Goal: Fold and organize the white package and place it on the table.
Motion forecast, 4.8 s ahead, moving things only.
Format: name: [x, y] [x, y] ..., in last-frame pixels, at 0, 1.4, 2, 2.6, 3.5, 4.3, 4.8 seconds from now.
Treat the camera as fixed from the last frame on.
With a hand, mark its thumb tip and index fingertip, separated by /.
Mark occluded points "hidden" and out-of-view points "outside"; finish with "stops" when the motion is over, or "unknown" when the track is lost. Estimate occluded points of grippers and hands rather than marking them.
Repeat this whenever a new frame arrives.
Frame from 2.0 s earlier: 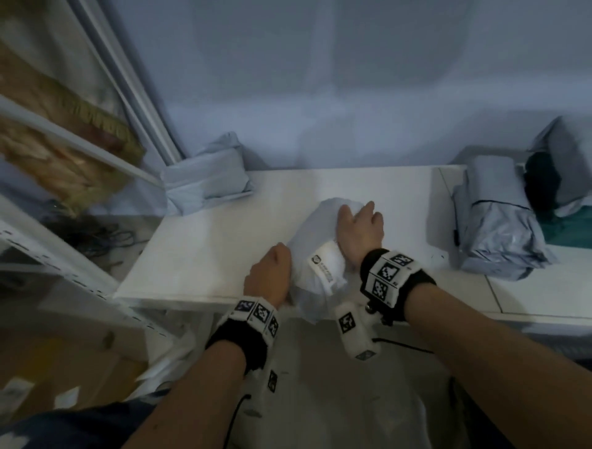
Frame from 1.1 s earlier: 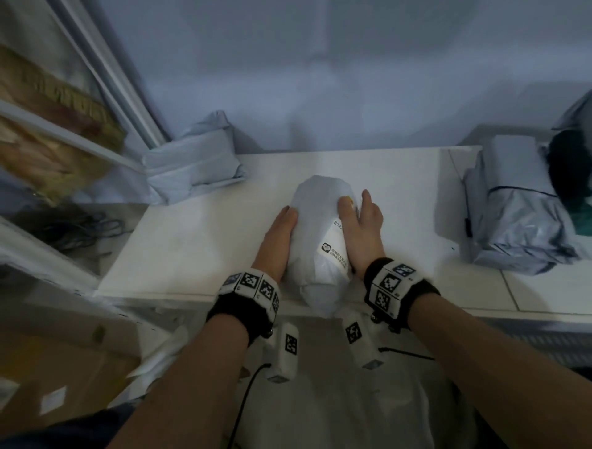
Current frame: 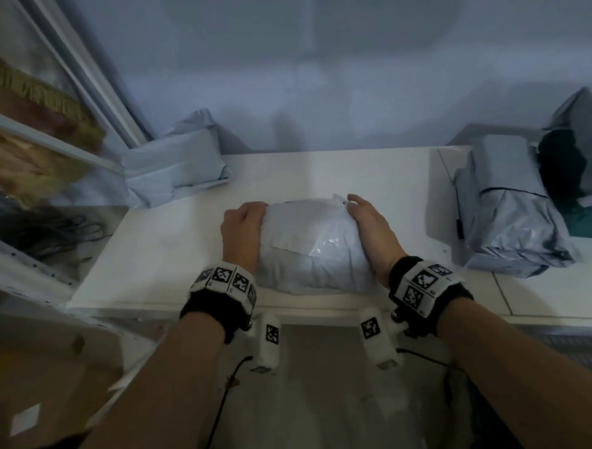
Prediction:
plump white plastic mailer package: [313, 246] [345, 219] [488, 211] outside [520, 253] [549, 251] [586, 249]
left hand: [263, 206]/[274, 208] [299, 188]/[318, 187] [530, 157]/[539, 163] outside [563, 218]/[549, 216] outside [362, 159]/[359, 163]
right hand: [347, 202]/[344, 194] [443, 171]/[404, 191] outside outside outside outside [458, 135]/[438, 147]

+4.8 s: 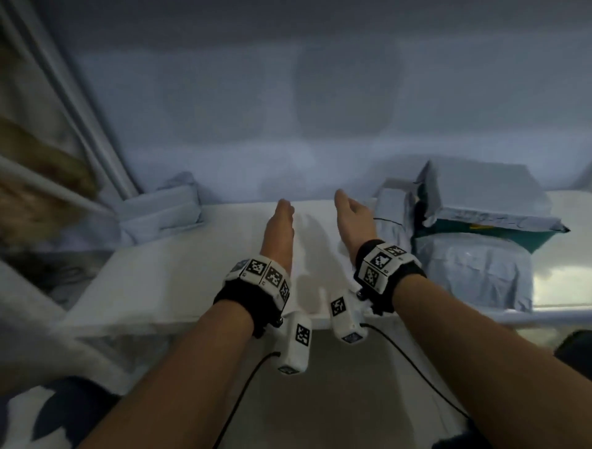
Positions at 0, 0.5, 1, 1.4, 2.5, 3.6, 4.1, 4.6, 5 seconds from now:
flat white plastic mailer package with loose flap: [161, 211] [161, 211] [161, 211] [161, 211] [250, 234] [276, 247] [272, 247] [275, 255] [275, 254]
left hand: [285, 204]/[290, 207] [163, 210]/[168, 218] [116, 210]/[119, 218] [107, 220]/[106, 226] [214, 241]/[209, 247] [284, 235]/[280, 219] [283, 248]/[277, 222] [242, 239]/[236, 230] [268, 237]/[258, 224]
right hand: [335, 190]/[335, 197] [220, 218]/[227, 222] [198, 205]/[208, 203] [192, 217]/[197, 215] [267, 223]/[280, 215] [285, 236]/[297, 221] [273, 242]/[275, 243] [300, 234]/[299, 220] [274, 233]/[281, 222]

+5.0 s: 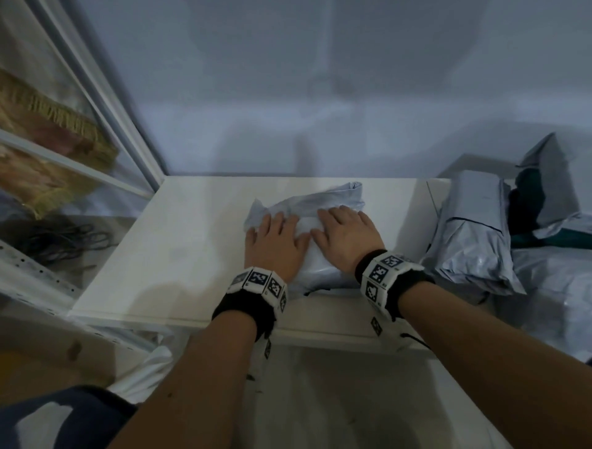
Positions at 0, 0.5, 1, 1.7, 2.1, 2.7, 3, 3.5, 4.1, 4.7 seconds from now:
flat white plastic mailer package with loose flap: [310, 243] [311, 245] [308, 243] [309, 245] [312, 213] [309, 251] [306, 247] [308, 261] [292, 239] [305, 261]
left hand: [305, 230]/[293, 210] [271, 228]/[266, 216] [301, 222]/[296, 213] [264, 220]/[252, 244] [271, 198]/[279, 202] [281, 223]/[273, 222] [267, 223]/[260, 220] [233, 240]/[233, 236] [225, 199]/[232, 188] [295, 228]/[289, 235]
right hand: [313, 226]/[322, 209] [347, 222]/[344, 210] [314, 224]/[317, 215] [349, 208]/[356, 228] [343, 199]/[353, 201] [333, 222]/[337, 212] [329, 214]/[337, 214] [354, 218]/[355, 221] [344, 204]/[339, 199] [311, 190]/[303, 175]

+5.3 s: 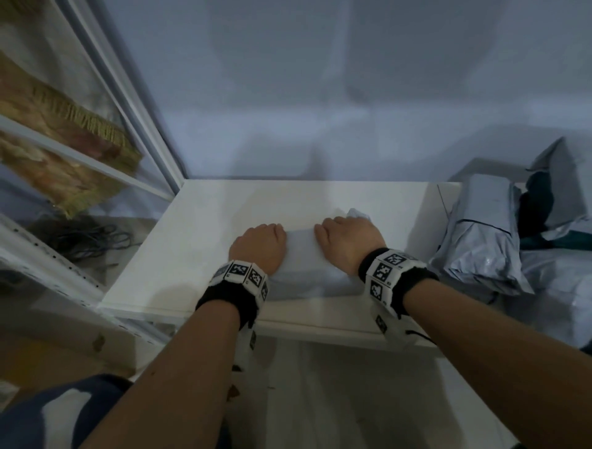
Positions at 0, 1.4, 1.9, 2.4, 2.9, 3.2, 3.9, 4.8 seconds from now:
flat white plastic mailer package with loose flap: [307, 261] [310, 264] [311, 266] [317, 248] [319, 267] stops
left hand: [278, 224]/[275, 243] [277, 244]/[273, 242] [271, 227]/[260, 240] [277, 227]/[275, 236] [295, 244]/[271, 236] [337, 241]/[336, 227] [280, 244]/[278, 243] [268, 229]/[270, 240]
right hand: [319, 228]/[329, 239] [281, 235]/[281, 232] [340, 218]/[345, 233] [349, 216]/[351, 225] [336, 244]/[337, 231] [340, 238]/[338, 234] [289, 255]/[290, 245] [351, 221]/[343, 239]

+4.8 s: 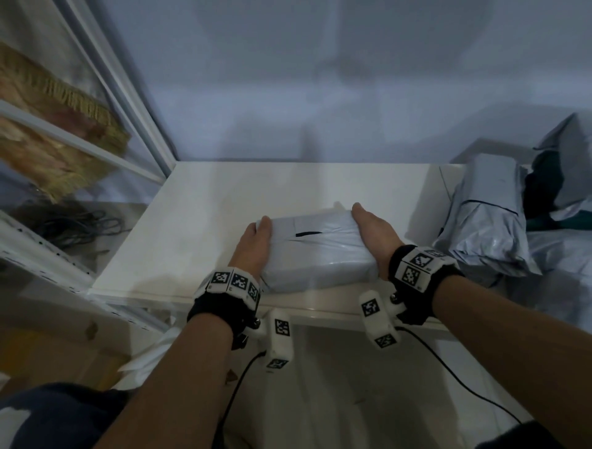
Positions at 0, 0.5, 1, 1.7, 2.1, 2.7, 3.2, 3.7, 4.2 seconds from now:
flat white plastic mailer package with loose flap: [316, 250] [316, 226] [313, 239] [305, 243] [300, 236] [309, 228] [320, 232] [309, 214] [310, 218]
left hand: [266, 211]/[267, 222] [261, 195]/[266, 195] [264, 197]/[264, 206] [267, 209]/[262, 197] [237, 196]/[257, 201] [309, 253]/[288, 183] [312, 239]/[293, 196] [305, 215]/[282, 189] [321, 225]/[293, 160]
right hand: [352, 202]/[344, 221] [351, 171]/[350, 189] [347, 215]/[342, 199] [345, 219]/[339, 203] [346, 201]/[338, 192] [348, 194]/[344, 209] [349, 175]/[346, 205] [314, 179]/[320, 147] [285, 178]/[282, 142]

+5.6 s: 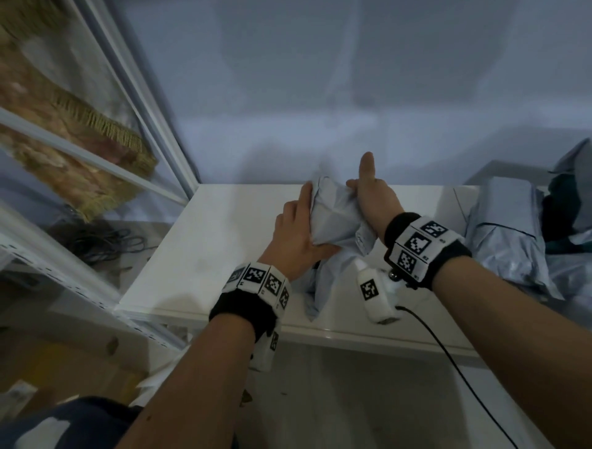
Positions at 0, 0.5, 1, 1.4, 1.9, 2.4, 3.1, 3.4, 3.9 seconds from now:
flat white plastic mailer package with loose flap: [335, 236] [335, 247] [308, 258] [307, 260] [307, 257] [303, 251] [316, 253] [324, 242] [331, 228]
left hand: [339, 243]/[302, 184] [346, 246]/[325, 201] [326, 269]/[326, 230] [324, 271]/[316, 222] [318, 270]/[306, 226] [279, 280]/[277, 218] [306, 263]/[305, 224] [308, 210]/[310, 210] [296, 194]/[294, 186]
right hand: [366, 153]/[344, 185] [303, 150]/[287, 167] [315, 230]/[311, 219] [315, 230]/[320, 230] [319, 277]/[305, 218] [322, 252]/[314, 212] [312, 272]/[308, 215] [313, 262]/[317, 206] [312, 250]/[324, 199]

